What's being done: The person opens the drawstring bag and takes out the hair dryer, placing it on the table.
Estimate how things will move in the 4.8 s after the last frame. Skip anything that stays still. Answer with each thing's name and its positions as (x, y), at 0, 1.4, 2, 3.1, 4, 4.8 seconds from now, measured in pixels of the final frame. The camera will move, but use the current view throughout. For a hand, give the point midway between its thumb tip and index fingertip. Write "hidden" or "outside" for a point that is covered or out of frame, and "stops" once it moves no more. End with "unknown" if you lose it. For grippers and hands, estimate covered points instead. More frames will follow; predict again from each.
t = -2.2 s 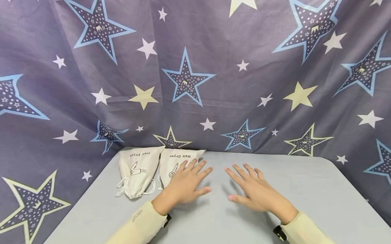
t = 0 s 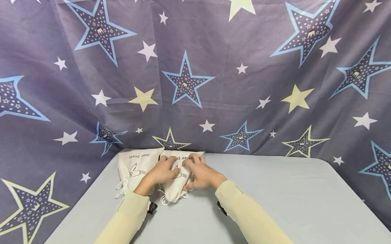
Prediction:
white drawstring hair dryer bag: (179, 174) (190, 175) (197, 177) (209, 182) (226, 189) (228, 190)
left hand: (173, 163) (184, 165) (190, 166) (203, 170) (218, 178) (222, 182)
right hand: (178, 176) (189, 176) (197, 178) (211, 181) (226, 191) (232, 190)

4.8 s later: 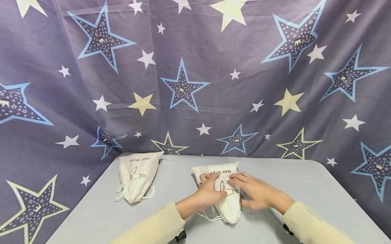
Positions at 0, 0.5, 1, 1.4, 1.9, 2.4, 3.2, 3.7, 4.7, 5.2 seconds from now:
white drawstring hair dryer bag: (222, 188) (222, 188) (222, 189) (222, 189) (222, 187) (222, 182) (224, 174) stops
left hand: (218, 183) (213, 195) (212, 198) (211, 199) (213, 204) (215, 197) (214, 177) (213, 172) (219, 173) (220, 176)
right hand: (228, 190) (227, 196) (230, 206) (232, 207) (233, 202) (233, 191) (231, 174) (225, 172) stops

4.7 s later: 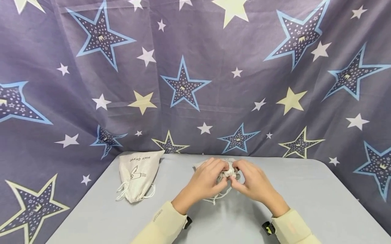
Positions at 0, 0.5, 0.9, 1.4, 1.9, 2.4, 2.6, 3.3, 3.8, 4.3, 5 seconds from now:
pink hair dryer with black cord: hidden hidden hidden hidden hidden hidden hidden hidden hidden (225, 168) (223, 176)
left hand: (220, 173) (221, 176) (220, 175) (218, 175) (216, 171) (216, 171) (215, 170) (212, 167) (211, 164) (207, 164) (203, 168)
right hand: (227, 172) (227, 175) (228, 174) (227, 174) (231, 168) (231, 168) (232, 167) (233, 166) (234, 168) (236, 167) (240, 167)

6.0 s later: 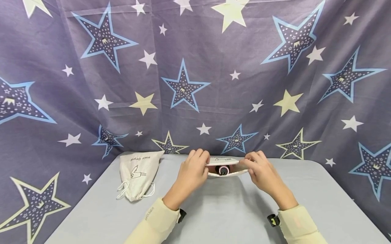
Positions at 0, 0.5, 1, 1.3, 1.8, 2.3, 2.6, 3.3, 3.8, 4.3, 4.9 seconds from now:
white drawstring hair dryer bag: (224, 165) (225, 165) (226, 165) (227, 165) (226, 170) (225, 175) (225, 178) (225, 182) stops
pink hair dryer with black cord: (223, 170) (224, 169) (225, 171) (227, 174) (229, 179) (232, 191) (235, 198) (237, 207) (237, 207) (234, 201) (235, 197)
left hand: (200, 164) (200, 165) (204, 168) (205, 169) (207, 178) (211, 189) (215, 196) (219, 206) (218, 203) (217, 202) (213, 204)
right hand: (241, 164) (242, 163) (244, 163) (243, 163) (243, 169) (246, 181) (248, 187) (246, 195) (240, 207) (228, 199) (228, 196)

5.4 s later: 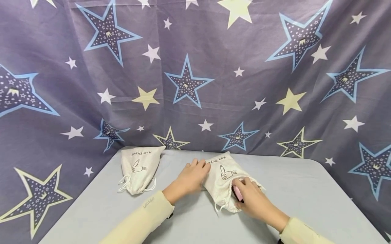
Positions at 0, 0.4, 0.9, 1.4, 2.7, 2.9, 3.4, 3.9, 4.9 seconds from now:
white drawstring hair dryer bag: (225, 179) (225, 178) (226, 178) (224, 178) (220, 177) (215, 176) (217, 176) (214, 175) (214, 174)
pink hair dryer with black cord: (238, 193) (237, 192) (238, 188) (240, 184) (245, 185) (243, 186) (242, 185) (239, 185) (238, 187)
left hand: (201, 175) (194, 167) (193, 166) (190, 164) (189, 164) (186, 162) (192, 170) (187, 166) (187, 164)
right hand: (230, 193) (231, 193) (231, 189) (235, 188) (240, 187) (241, 188) (240, 188) (243, 188) (251, 192)

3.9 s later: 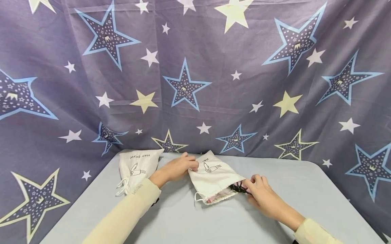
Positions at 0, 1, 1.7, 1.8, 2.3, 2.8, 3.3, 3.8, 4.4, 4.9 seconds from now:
white drawstring hair dryer bag: (212, 177) (213, 177) (214, 179) (215, 180) (214, 182) (213, 184) (214, 184) (213, 183) (209, 183) (207, 184)
left hand: (186, 169) (186, 167) (187, 171) (186, 173) (203, 166) (214, 167) (218, 167) (216, 166) (209, 164) (205, 162)
right hand: (241, 190) (250, 194) (252, 196) (252, 196) (252, 195) (251, 194) (251, 193) (250, 192) (252, 193) (254, 192)

